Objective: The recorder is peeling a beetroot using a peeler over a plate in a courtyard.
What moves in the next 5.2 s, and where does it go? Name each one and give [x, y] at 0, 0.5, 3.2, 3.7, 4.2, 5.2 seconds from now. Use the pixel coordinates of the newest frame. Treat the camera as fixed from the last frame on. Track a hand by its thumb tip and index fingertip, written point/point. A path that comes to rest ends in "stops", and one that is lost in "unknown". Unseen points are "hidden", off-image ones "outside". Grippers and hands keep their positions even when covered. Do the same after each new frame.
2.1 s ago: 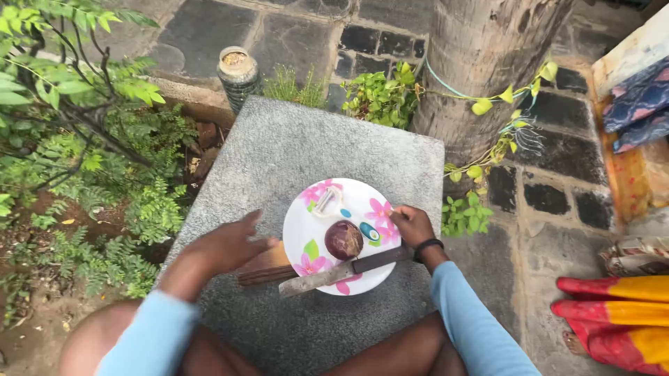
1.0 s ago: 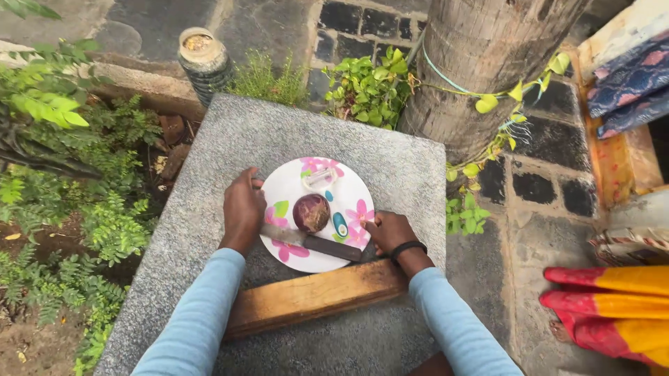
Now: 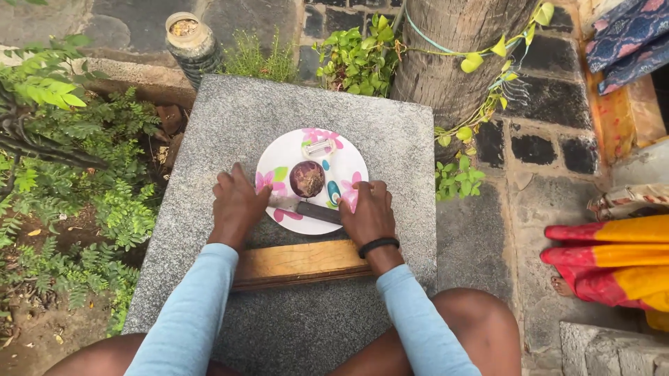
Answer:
left hand: [270, 185]/[238, 159] [261, 199]/[219, 173] [16, 57]/outside unknown
right hand: [343, 199]/[356, 186] [336, 220]/[354, 200] unknown

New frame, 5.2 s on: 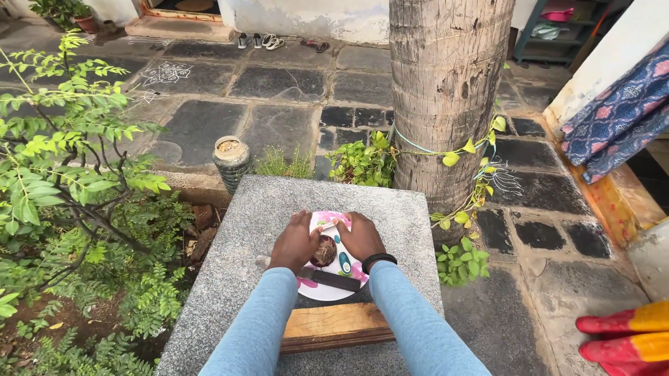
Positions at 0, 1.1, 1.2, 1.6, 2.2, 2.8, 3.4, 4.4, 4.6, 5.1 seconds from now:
round dark red beetroot: [323, 251] [323, 251] [323, 251] [323, 251] [323, 251] [317, 246] [319, 249] [306, 263] [311, 265] [320, 293]
knife with dark handle: [311, 274] [311, 274] [311, 274] [311, 274] [311, 274] [304, 270] [325, 266] [356, 289] [341, 271] [342, 272]
left hand: [319, 229]/[308, 213] [320, 223]/[308, 207] [322, 224]/[310, 208] [318, 224]/[306, 207] [328, 227]/[317, 212] [316, 243]/[311, 231] [279, 221]/[278, 211] [308, 287]/[306, 246] [310, 291]/[306, 252] [323, 317]/[311, 289]
right hand: [337, 223]/[346, 217] [341, 226]/[346, 226] [340, 226]/[346, 226] [337, 223]/[344, 225] [342, 230]/[349, 232] [331, 260]/[342, 250] [360, 288]/[366, 277] [354, 309]/[356, 312] [342, 283]/[339, 291] [337, 293]/[341, 295]

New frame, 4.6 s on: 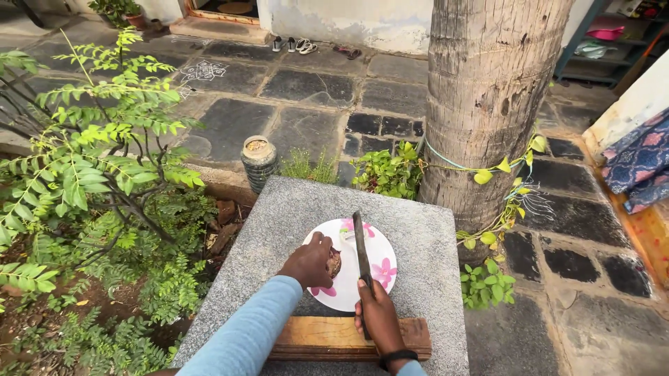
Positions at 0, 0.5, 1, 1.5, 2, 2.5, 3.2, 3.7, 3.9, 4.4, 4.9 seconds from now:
round dark red beetroot: [330, 263] [337, 292] [338, 281] [321, 243] [321, 247] [323, 252] [303, 248] [352, 280] [351, 274] [352, 263] [351, 262]
knife with dark handle: [364, 268] [363, 271] [364, 256] [334, 327] [337, 303] [343, 299] [357, 292] [369, 287] [367, 281] [363, 253] [368, 268]
narrow wooden cutting board: [343, 338] [343, 338] [343, 338] [343, 338] [343, 338] [343, 338] [353, 303] [350, 298] stops
left hand: [327, 289]/[327, 250] [339, 314]/[329, 287] [345, 306]/[336, 274] [340, 252]/[312, 232] [336, 255]/[311, 232] [340, 264]/[314, 236] [316, 256]/[297, 233] [359, 304]/[356, 263] [361, 296]/[356, 258] [362, 276]/[352, 251] [360, 274]/[350, 247]
right hand: [360, 284]/[356, 291] [354, 294]/[357, 296] [358, 274]/[362, 276] [326, 353]/[333, 342] [325, 333]/[330, 333] [332, 319]/[334, 320] [366, 301]/[377, 290] [360, 311]/[362, 305] [360, 301]/[363, 301] [369, 267]/[375, 275] [364, 286]/[373, 276]

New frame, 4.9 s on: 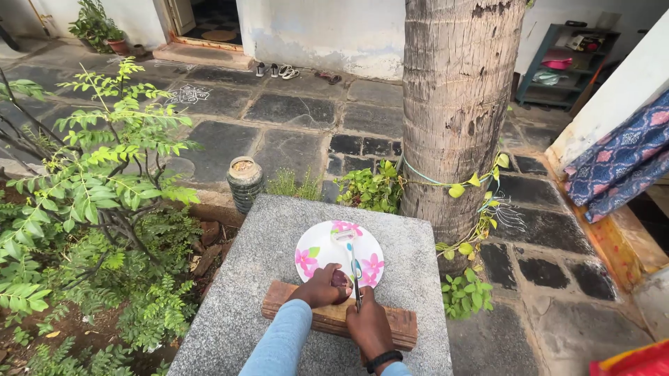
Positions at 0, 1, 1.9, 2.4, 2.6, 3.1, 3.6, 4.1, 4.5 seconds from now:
knife with dark handle: [356, 286] [359, 269] [358, 291] [355, 293] [355, 291] [353, 280] stops
right hand: [352, 305]/[361, 295] [353, 279]/[364, 276] [356, 315]/[362, 309] [353, 319]/[358, 311] [355, 317]/[360, 305] [352, 307]/[357, 294] [351, 314]/[357, 297] [349, 311]/[355, 297] [349, 309]/[355, 297]

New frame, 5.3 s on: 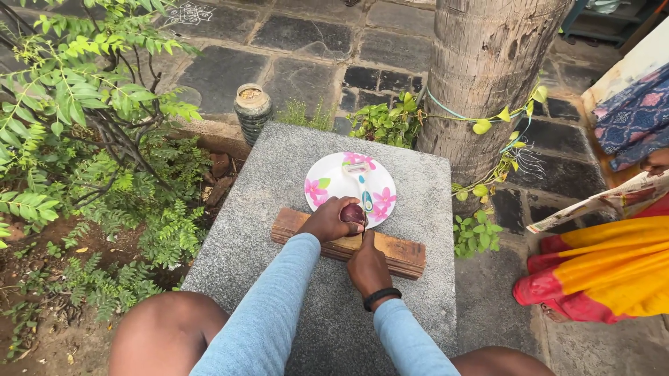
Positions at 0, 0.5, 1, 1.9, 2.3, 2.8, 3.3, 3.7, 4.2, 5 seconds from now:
round dark red beetroot: [352, 215] [351, 215] [350, 214] [350, 214] [349, 217] [358, 225] [356, 225] [330, 210] [332, 217] [333, 224]
knife with dark handle: [364, 228] [365, 223] [365, 224] [360, 231] [364, 238] [400, 236] [415, 223] [450, 229] [444, 214] [417, 220]
white and teal peeler: [363, 185] [363, 185] [363, 185] [363, 185] [363, 185] [363, 185] [363, 185] [363, 185] [363, 185] [337, 178]
small beetroot end slice: hidden hidden hidden [370, 226] [372, 231] [384, 236] [388, 234] [432, 232] [407, 219] [407, 219]
left hand: [361, 232]/[356, 202] [360, 233]/[357, 203] [359, 231]/[355, 201] [359, 230]/[355, 202] [358, 234]/[357, 204] [362, 231]/[367, 205] [365, 216]/[358, 216] [317, 195]/[337, 214] [316, 199]/[336, 210] [316, 208]/[334, 209]
right hand: [359, 251]/[365, 237] [356, 250]/[363, 237] [354, 249]/[363, 236] [353, 257]/[362, 243] [358, 264]/[366, 258] [388, 231]/[386, 233] [389, 235]/[393, 228] [433, 231]/[435, 226] [436, 235]/[446, 231] [350, 190]/[370, 176]

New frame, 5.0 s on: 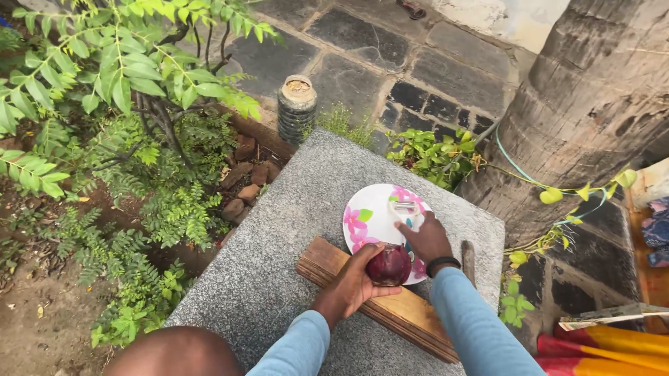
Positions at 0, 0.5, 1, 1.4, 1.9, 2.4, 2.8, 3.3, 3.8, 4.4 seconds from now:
round dark red beetroot: [388, 265] [385, 266] [390, 271] [387, 274] [385, 277] [384, 276] [385, 274] [388, 222] [386, 203] [298, 192]
white and teal peeler: [408, 218] [437, 255] [456, 330] [456, 343] [455, 332] [437, 318] [439, 315] [468, 244] [451, 232] [334, 202]
left hand: [377, 244]/[390, 247] [366, 236]/[388, 248] [380, 242]/[397, 251] [376, 247]/[394, 256] [377, 246]/[387, 256] [376, 242]/[386, 258] [373, 243]/[392, 263] [381, 198]/[393, 214] [379, 179]/[389, 196] [288, 167]/[301, 184]
right hand: [402, 225]/[425, 215] [434, 242]/[432, 233] [457, 303]/[441, 295] [446, 309]/[423, 308] [437, 310]/[419, 298] [425, 308]/[413, 298] [424, 308]/[416, 290] [431, 230]/[439, 213] [419, 227]/[426, 206] [314, 198]/[320, 180]

